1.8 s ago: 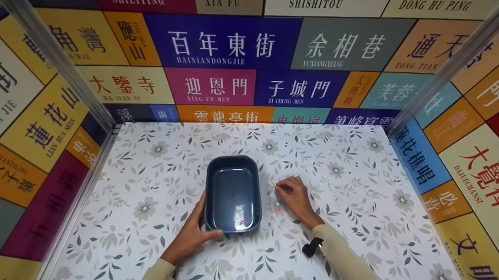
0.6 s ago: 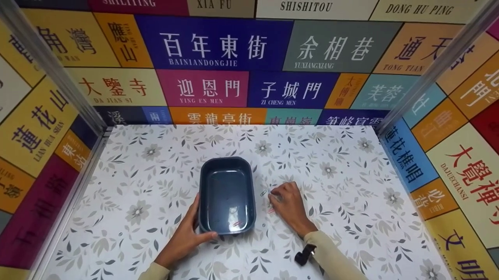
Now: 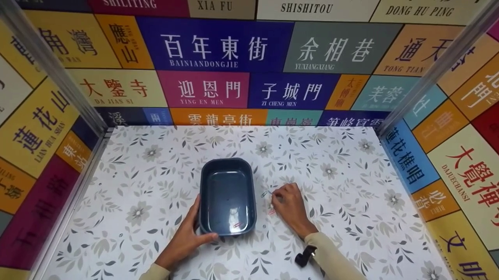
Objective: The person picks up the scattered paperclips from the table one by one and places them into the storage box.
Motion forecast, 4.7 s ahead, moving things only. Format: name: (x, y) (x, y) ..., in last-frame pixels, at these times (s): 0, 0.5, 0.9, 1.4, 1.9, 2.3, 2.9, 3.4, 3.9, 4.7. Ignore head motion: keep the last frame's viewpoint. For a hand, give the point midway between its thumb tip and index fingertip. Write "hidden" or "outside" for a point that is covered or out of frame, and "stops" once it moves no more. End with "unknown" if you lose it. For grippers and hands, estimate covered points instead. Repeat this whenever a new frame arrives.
small dark-colored paperclip: (272, 194) (273, 194) (273, 194) (273, 192) (269, 187) (266, 184) (255, 177) (241, 172) (230, 168) (218, 164)
right hand: (278, 191) (279, 192) (279, 192) (278, 189) (273, 184) (271, 180) (260, 173) (246, 168) (236, 164) (224, 159)

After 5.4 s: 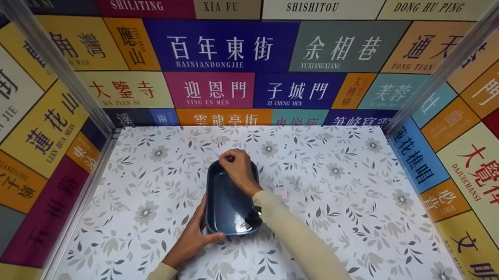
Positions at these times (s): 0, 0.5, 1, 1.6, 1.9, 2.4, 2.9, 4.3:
small dark-colored paperclip: (220, 159) (220, 165) (218, 170) (218, 180) (220, 186) (220, 187) (225, 187) (225, 187)
right hand: (224, 155) (224, 159) (223, 166) (223, 175) (227, 183) (225, 181) (231, 174) (267, 181)

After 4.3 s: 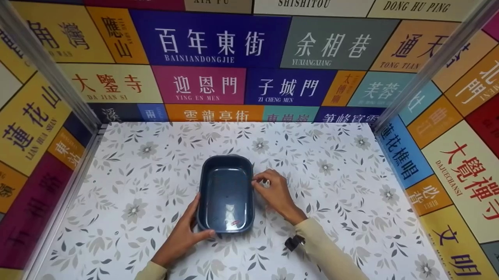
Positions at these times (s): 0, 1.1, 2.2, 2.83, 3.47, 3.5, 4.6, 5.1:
green paperclip: hidden (260, 191) (260, 191) (260, 190) (263, 191) (263, 191) (254, 183) (242, 183)
right hand: (258, 177) (270, 191) (267, 186) (268, 189) (269, 187) (270, 187) (259, 178) (248, 179)

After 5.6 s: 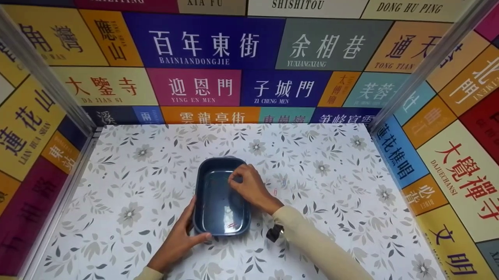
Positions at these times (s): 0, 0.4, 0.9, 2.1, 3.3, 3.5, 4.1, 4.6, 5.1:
green paperclip: (228, 182) (221, 181) (212, 177) (205, 174) (204, 180) (204, 180) (213, 183) stops
right hand: (235, 178) (228, 175) (219, 174) (210, 169) (210, 174) (209, 174) (220, 166) (237, 166) (249, 173)

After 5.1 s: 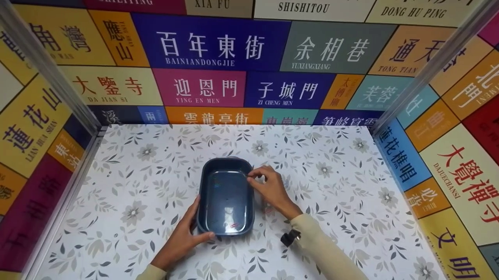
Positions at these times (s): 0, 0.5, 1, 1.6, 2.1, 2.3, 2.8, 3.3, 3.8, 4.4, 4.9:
light blue paperclip: hidden hidden hidden (274, 204) (274, 204) (275, 204) (275, 205) (275, 204) (271, 200) (261, 187) (249, 184)
right hand: (253, 174) (264, 186) (272, 193) (278, 202) (280, 203) (280, 203) (280, 202) (282, 202) (277, 198) (267, 186) (255, 181)

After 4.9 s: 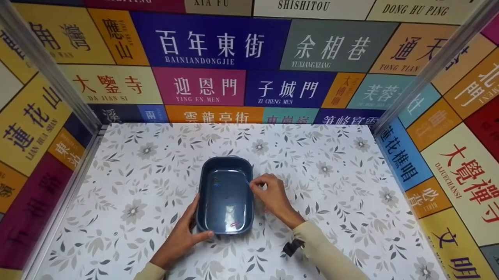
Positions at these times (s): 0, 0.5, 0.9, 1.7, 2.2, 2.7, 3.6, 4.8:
light blue paperclip: (249, 183) (234, 182) (224, 181) (218, 176) (217, 174) (216, 172) (212, 175) (212, 176)
right hand: (255, 180) (241, 179) (233, 179) (226, 173) (225, 172) (223, 169) (219, 171) (218, 169)

